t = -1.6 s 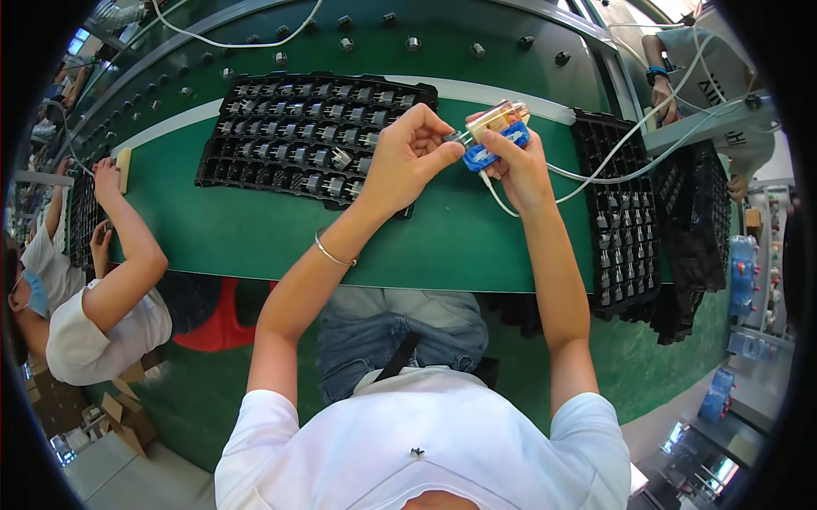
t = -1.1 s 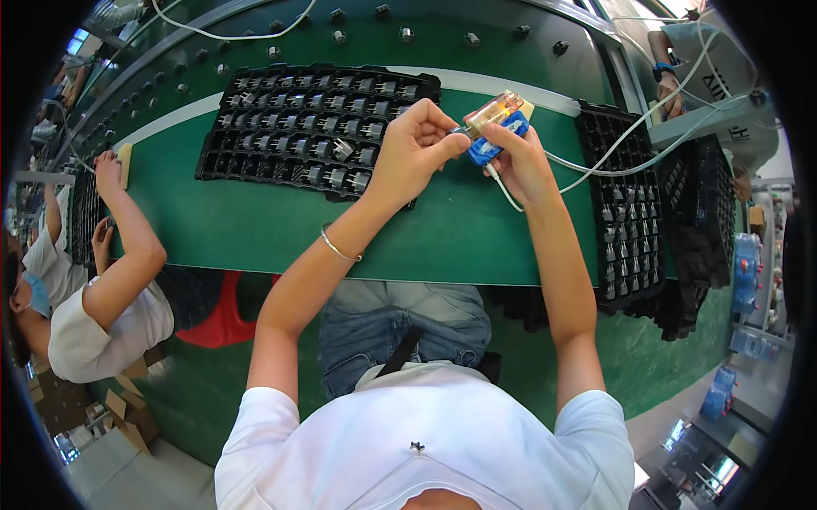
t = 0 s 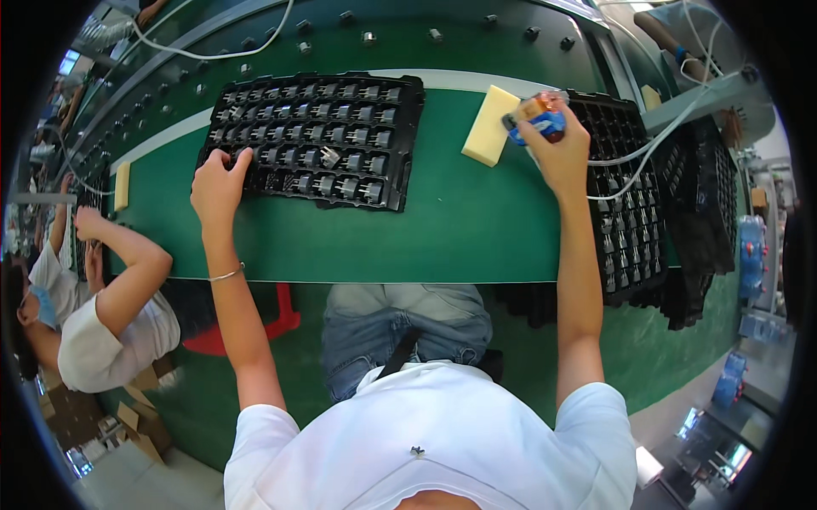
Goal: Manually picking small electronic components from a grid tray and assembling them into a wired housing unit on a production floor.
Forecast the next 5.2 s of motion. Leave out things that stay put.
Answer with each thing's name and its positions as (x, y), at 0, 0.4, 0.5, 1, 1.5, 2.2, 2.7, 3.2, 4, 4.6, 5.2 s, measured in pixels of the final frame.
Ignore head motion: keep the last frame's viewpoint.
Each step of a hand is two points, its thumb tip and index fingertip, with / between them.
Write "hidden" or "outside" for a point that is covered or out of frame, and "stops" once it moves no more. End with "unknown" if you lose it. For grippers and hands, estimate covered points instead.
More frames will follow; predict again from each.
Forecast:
blue wired handheld fixture: (537, 119) (514, 116) (514, 116) (514, 112) (495, 34) (472, 110) (473, 117) (472, 123) (516, 117) (517, 113) (494, 33)
small gray pronged component: hidden (228, 156) (228, 151) (315, 92) (411, 114) (432, 118) (442, 129) (441, 133) hidden hidden hidden
small gray pronged component: hidden hidden hidden hidden hidden hidden hidden hidden (243, 158) (359, 65) (399, 86)
left hand: (245, 152)/(226, 162) (241, 147)/(227, 155) (238, 142)/(223, 147) (311, 95)/(309, 85) (405, 104)/(415, 101) (428, 123)/(424, 118) (437, 133)/(430, 130) (441, 142)/(430, 128) (260, 147)/(241, 158) (354, 64)/(354, 58) (394, 83)/(400, 78)
right hand: (521, 122)/(537, 101) (501, 127)/(518, 109) (501, 128)/(515, 109) (497, 121)/(516, 100) (481, 46)/(496, 36) (458, 113)/(454, 100) (459, 123)/(451, 111) (465, 133)/(454, 118) (499, 129)/(518, 107) (499, 127)/(519, 104) (482, 44)/(497, 35)

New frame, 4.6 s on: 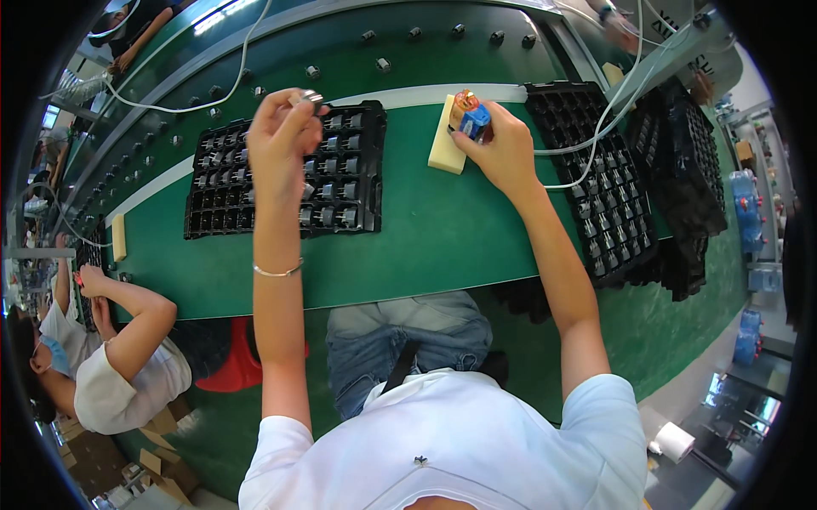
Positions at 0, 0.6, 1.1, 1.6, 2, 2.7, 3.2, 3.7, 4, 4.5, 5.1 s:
blue wired handheld fixture: (471, 116) (441, 42) (431, 104) (431, 131) (502, 113) (474, 124) (469, 117) (431, 47) (427, 45) (448, 114) (458, 123)
small gray pronged component: (310, 102) (300, 122) (280, 149) (298, 195) hidden hidden hidden hidden hidden (175, 110) (175, 110)
small gray pronged component: hidden hidden hidden hidden hidden (302, 137) (371, 119) (379, 111) (375, 111) (416, 126) (433, 134)
left hand: (305, 102)/(306, 95) (347, 112)/(354, 105) (396, 134)/(385, 128) (411, 158)/(394, 148) (264, 189)/(238, 204) (300, 140)/(289, 133) (369, 106)/(368, 103) (387, 113)/(387, 117) (386, 114)/(387, 118) (418, 135)/(412, 123) (426, 149)/(420, 136)
right hand: (456, 133)/(472, 107) (432, 55)/(445, 43) (414, 109)/(412, 102) (426, 140)/(414, 129) (488, 118)/(493, 102) (459, 137)/(471, 114) (455, 128)/(465, 103) (427, 57)/(434, 46) (423, 56)/(430, 42) (436, 117)/(435, 100) (446, 122)/(441, 109)

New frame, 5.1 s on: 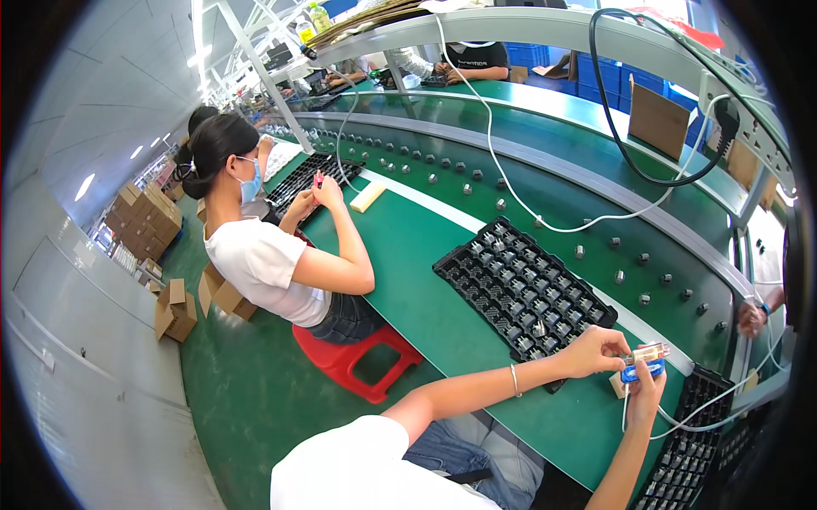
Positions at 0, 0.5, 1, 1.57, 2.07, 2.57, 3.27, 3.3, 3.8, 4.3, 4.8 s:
blue wired handheld fixture: (646, 363) (641, 367) (645, 365) (639, 364) (654, 372) (654, 376) (650, 374) (652, 376) (648, 371) (653, 374) (655, 379)
small gray pronged component: hidden hidden hidden hidden hidden hidden (525, 257) (539, 263) (420, 398) hidden hidden
left hand: (620, 366)/(622, 355) (622, 371)/(622, 360) (621, 369)/(622, 358) (617, 373)/(620, 359) (474, 265)/(466, 261) (471, 241)/(474, 240) (514, 251)/(516, 250) (524, 256)/(529, 253) (486, 267)/(531, 350) outside outside
right hand: (641, 358)/(644, 346) (637, 364)/(636, 352) (640, 363)/(642, 350) (633, 369)/(635, 351) (642, 371)/(662, 357) (639, 373)/(658, 360) (641, 375)/(653, 370) (641, 376)/(653, 371) (637, 368)/(650, 362) (641, 371)/(654, 366) (643, 378)/(658, 370)

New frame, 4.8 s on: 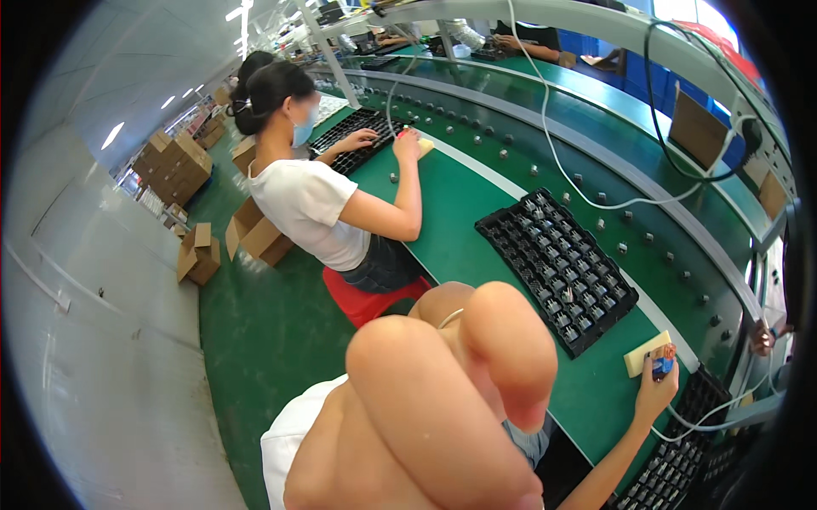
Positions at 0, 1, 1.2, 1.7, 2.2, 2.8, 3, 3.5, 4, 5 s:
blue wired handheld fixture: (663, 362) (663, 350) (665, 350) (662, 348) (663, 347) (682, 289) (685, 291) (652, 334) (641, 340) (664, 350)
small gray pronged component: hidden (603, 264) (606, 269) (607, 273) (613, 275) (617, 274) (623, 281) (635, 322) (627, 336) hidden
left hand: outside (605, 250)/(613, 265) (608, 255)/(615, 269) (611, 259)/(618, 273) (612, 260)/(616, 267) (617, 276)/(618, 271) (623, 280)/(622, 277) (629, 328)/(631, 318) (609, 334)/(619, 315) (552, 262)/(536, 252)
right hand: (652, 358)/(666, 354) (651, 351)/(665, 351) (652, 351)/(667, 349) (649, 351)/(665, 344) (650, 349)/(666, 343) (669, 296)/(681, 295) (672, 296)/(683, 295) (651, 326)/(650, 319) (643, 343)/(640, 330) (651, 350)/(667, 348)

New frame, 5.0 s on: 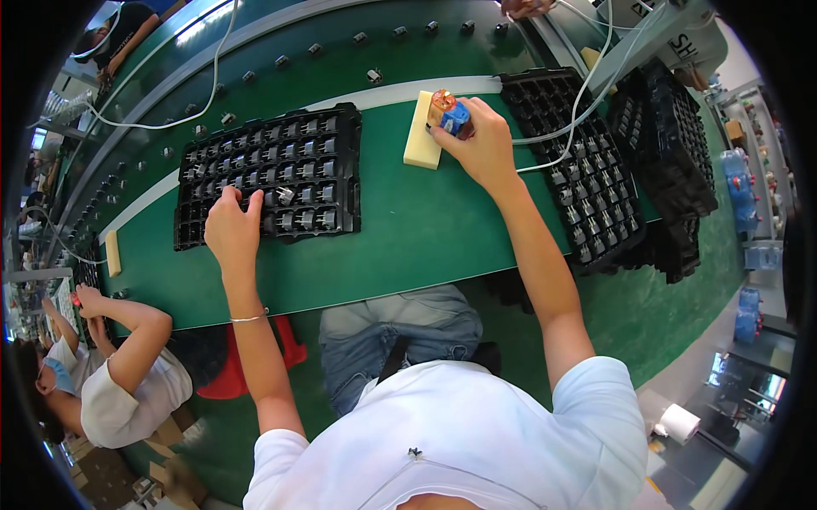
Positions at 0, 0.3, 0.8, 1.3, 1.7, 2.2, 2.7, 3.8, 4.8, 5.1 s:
blue wired handheld fixture: (449, 113) (449, 112) (447, 113) (445, 109) (423, 38) (411, 66) (409, 114) (444, 111) (425, 37) (414, 38)
small gray pronged component: hidden (240, 204) (238, 190) (301, 95) (328, 117) (342, 115) (375, 133) hidden hidden hidden
small gray pronged component: hidden hidden hidden hidden hidden hidden hidden (274, 146) (354, 112) (353, 113)
left hand: (255, 190)/(237, 202) (251, 194)/(236, 206) (228, 185)/(236, 192) (275, 97)/(300, 85) (322, 107)/(342, 104) (355, 118)/(353, 103) (386, 139)/(376, 121) (277, 152)/(267, 146) (348, 114)/(348, 110) (346, 113)/(345, 109)
right hand: (435, 129)/(451, 108) (435, 129)/(451, 108) (433, 130)/(449, 109) (432, 124)/(445, 103) (409, 57)/(421, 46) (391, 68)/(394, 67) (405, 109)/(395, 112) (435, 128)/(445, 103) (411, 55)/(425, 44) (403, 54)/(417, 48)

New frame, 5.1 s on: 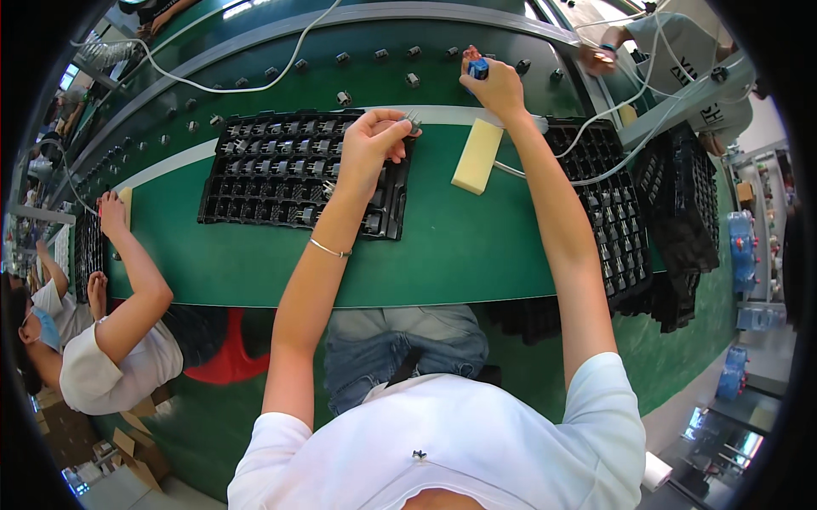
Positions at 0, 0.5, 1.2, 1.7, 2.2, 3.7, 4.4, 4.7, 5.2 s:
blue wired handheld fixture: (476, 65) (477, 131) (512, 141) (497, 145) (497, 146) (468, 128) (511, 143) (504, 146) (499, 144)
small gray pronged component: (412, 125) (447, 142) hidden hidden hidden (461, 83) stops
small gray pronged component: (328, 189) (328, 189) (328, 189) (336, 170) (390, 95) (443, 136) hidden hidden hidden
left hand: (409, 123)/(407, 119) (447, 151)/(435, 142) (332, 187)/(305, 194) (338, 171)/(324, 170) (381, 88)/(395, 89) (443, 141)/(430, 135) (250, 155)/(224, 167) (251, 159)/(230, 168) (246, 158)/(233, 166)
right hand: (464, 78)/(476, 76) (466, 135)/(461, 124) (496, 144)/(511, 124) (482, 155)/(497, 133) (482, 156)/(497, 134) (456, 128)/(450, 122) (496, 154)/(511, 132) (489, 158)/(504, 133) (487, 159)/(501, 132)

